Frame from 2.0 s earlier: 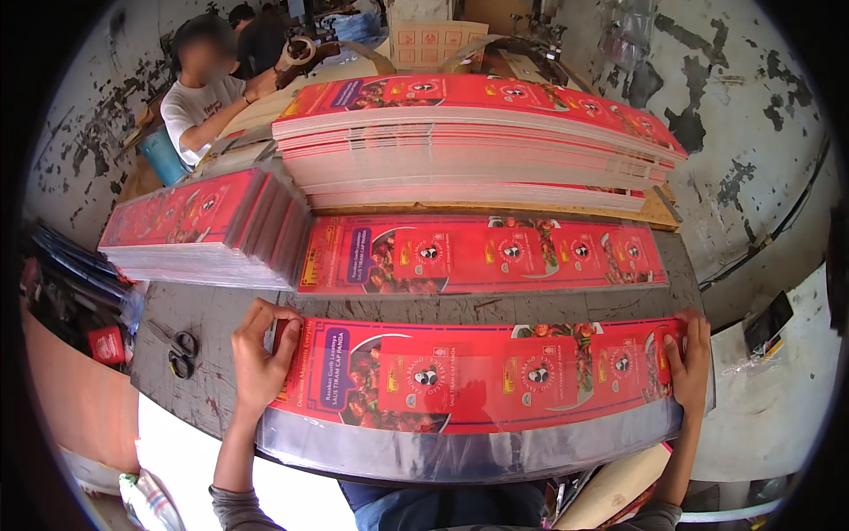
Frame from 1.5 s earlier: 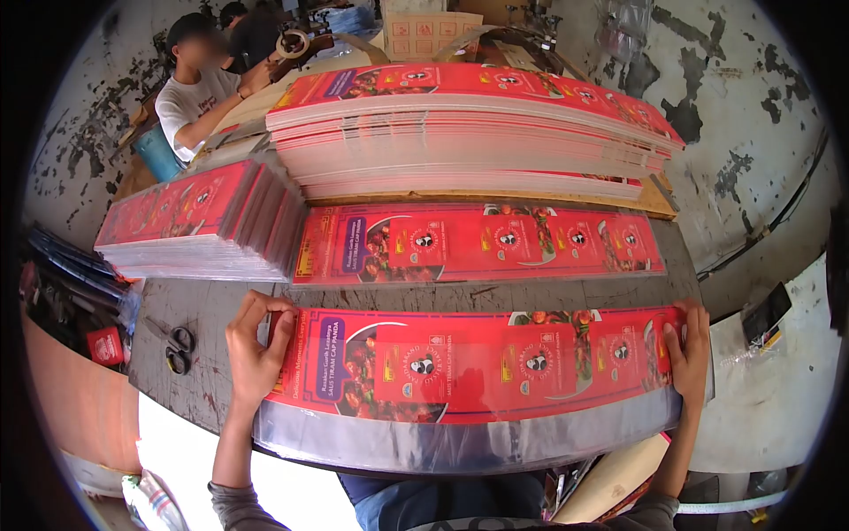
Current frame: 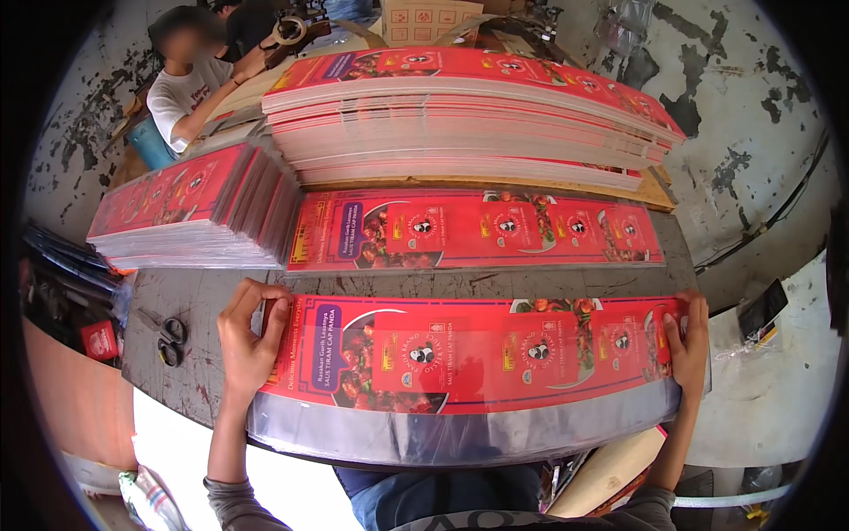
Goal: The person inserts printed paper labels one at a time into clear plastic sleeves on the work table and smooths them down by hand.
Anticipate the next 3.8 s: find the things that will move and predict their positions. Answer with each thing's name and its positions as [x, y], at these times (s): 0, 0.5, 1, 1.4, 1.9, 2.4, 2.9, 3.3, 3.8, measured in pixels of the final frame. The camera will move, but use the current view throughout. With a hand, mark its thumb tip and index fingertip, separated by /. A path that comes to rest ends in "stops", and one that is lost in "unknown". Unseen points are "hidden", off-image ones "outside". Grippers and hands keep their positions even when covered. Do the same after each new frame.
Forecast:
red printed paper label: [480, 356] [482, 354] [484, 356] [482, 357] [481, 355] [479, 368] [479, 387] stops
left hand: [280, 301]/[281, 299] [279, 303]/[281, 299] [280, 303]/[281, 300] [280, 303]/[281, 300] [280, 302]/[281, 300] [279, 301]/[281, 300] [278, 301]/[279, 298] [299, 333]/[287, 314] [305, 339]/[290, 326]
right hand: [671, 316]/[680, 297] [671, 316]/[681, 298] [669, 317]/[681, 298] [671, 316]/[681, 298] [671, 316]/[680, 298] [670, 314]/[680, 299] [669, 315]/[681, 310] [671, 318]/[681, 312] [613, 371]/[619, 326]

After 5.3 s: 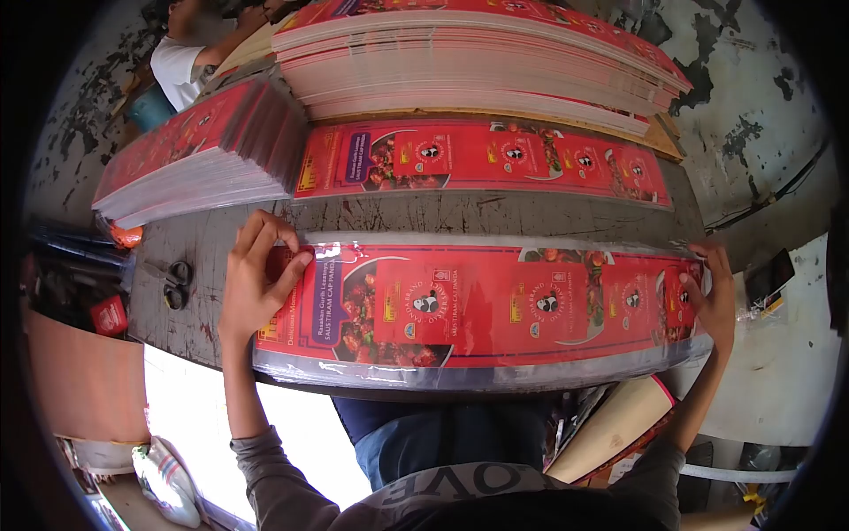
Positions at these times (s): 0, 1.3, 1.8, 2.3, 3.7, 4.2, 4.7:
red printed paper label: [483, 305] [480, 320] [482, 321] [483, 322] [486, 323] [487, 324] [493, 313]
left hand: [304, 256]/[287, 249] [303, 247]/[286, 245] [301, 245]/[285, 244] [299, 249]/[282, 247] [269, 249]/[254, 241] [237, 258]/[236, 227] [227, 302]/[225, 251]
right hand: [683, 276]/[688, 253] [689, 267]/[693, 264] [690, 265]/[695, 264] [689, 267]/[695, 266] [689, 263]/[697, 263] [715, 267]/[720, 264] [739, 231]/[743, 238]

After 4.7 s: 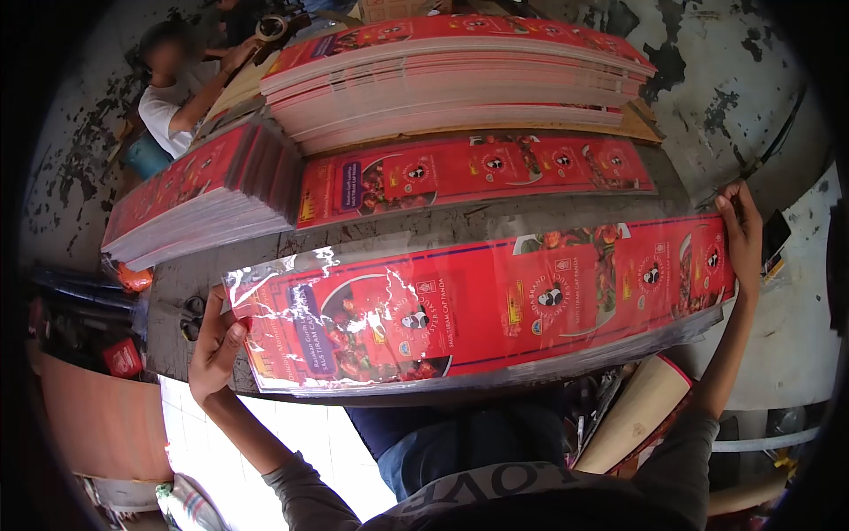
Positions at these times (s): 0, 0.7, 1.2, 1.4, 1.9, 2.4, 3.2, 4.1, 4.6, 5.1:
red printed paper label: [483, 308] [479, 315] [483, 308] [480, 307] [483, 309] [482, 313] [489, 313] [467, 168] stops
clear plastic sleeve: [483, 297] [479, 306] [484, 298] [481, 298] [483, 301] [482, 305] [489, 305] [467, 168] stops
left hand: [243, 326]/[237, 281] [234, 352]/[246, 279] [236, 337]/[259, 297] [251, 350]/[256, 304] [379, 427]/[319, 367] [464, 416]/[442, 379] [570, 387]/[613, 349] [510, 397]/[555, 329] [331, 229]/[332, 178] [332, 217]/[340, 187]
right hand: [720, 198]/[725, 205] [696, 223]/[695, 237] [704, 220]/[702, 236] [700, 224]/[697, 238] [692, 225]/[689, 238] [693, 223]/[690, 239] [744, 223]/[741, 237] [618, 120]/[625, 120] [628, 133]/[632, 141] [629, 138]/[634, 144]

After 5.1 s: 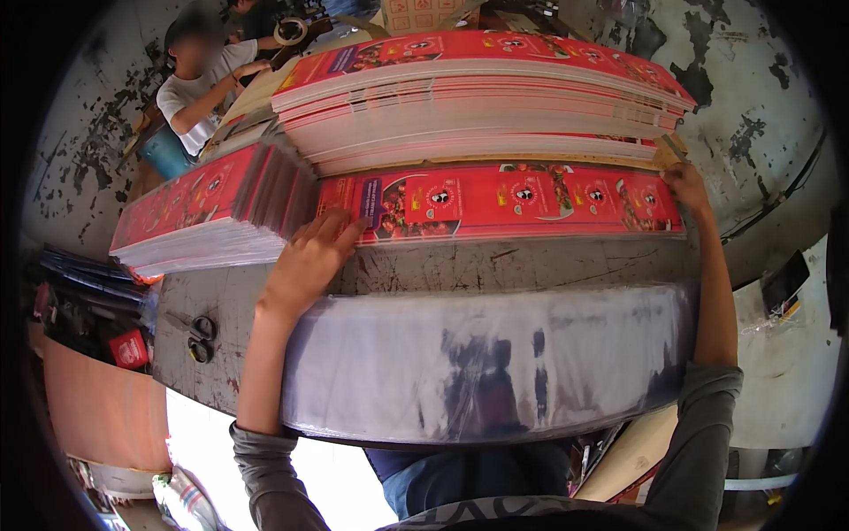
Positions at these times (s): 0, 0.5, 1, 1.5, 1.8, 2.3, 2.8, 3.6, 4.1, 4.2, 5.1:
red printed paper label: [480, 45] [480, 45] [480, 45] [484, 49] [488, 40] [520, 309] [530, 341] [517, 338] [524, 338] [519, 342] [529, 273]
left hand: [349, 249]/[359, 218] [358, 255]/[367, 221] [359, 253]/[372, 222] [357, 253]/[369, 222] [357, 252]/[366, 221] [316, 200]/[360, 218] [365, 259]/[380, 270] [336, 243]/[345, 244] [393, 272]/[380, 270] [392, 273]/[378, 271] [319, 335]/[302, 305]
right hand: [660, 172]/[665, 178] [663, 159]/[664, 172] [622, 71]/[620, 51] [571, 74]/[569, 51] [578, 80]/[560, 45] [664, 333]/[654, 291] [577, 404]/[623, 300] [383, 497]/[377, 407] [432, 462]/[430, 376] [528, 411]/[529, 335] [610, 294]/[654, 220]

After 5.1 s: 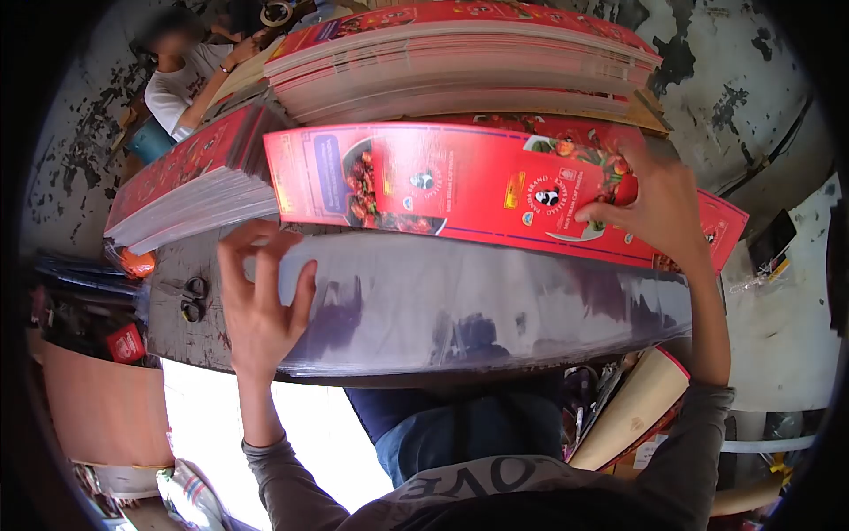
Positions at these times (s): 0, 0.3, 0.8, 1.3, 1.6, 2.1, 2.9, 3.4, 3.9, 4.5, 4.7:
red printed paper label: [494, 185] [471, 155] [450, 162] [357, 148] [319, 200] [429, 198] [456, 213] [462, 210] stops
clear plastic sleeve: [486, 303] [486, 303] [479, 301] [479, 297] [477, 311] [476, 310] [445, 306] [439, 309] stops
left hand: [302, 260]/[287, 228] [343, 278]/[328, 234] [335, 278]/[327, 246] [318, 291]/[319, 286] [312, 303]/[306, 303] [305, 283]/[290, 277] [261, 278]/[255, 235] [261, 273]/[246, 246] [262, 271]/[249, 245] [257, 262]/[246, 243] [253, 260]/[242, 240]
right hand: [581, 219]/[618, 149] [552, 161]/[589, 119] [554, 162]/[585, 125] [397, 123]/[450, 85] [324, 174]/[385, 142] [521, 183]/[564, 173] [551, 198]/[573, 174] [556, 192]/[574, 168] stops

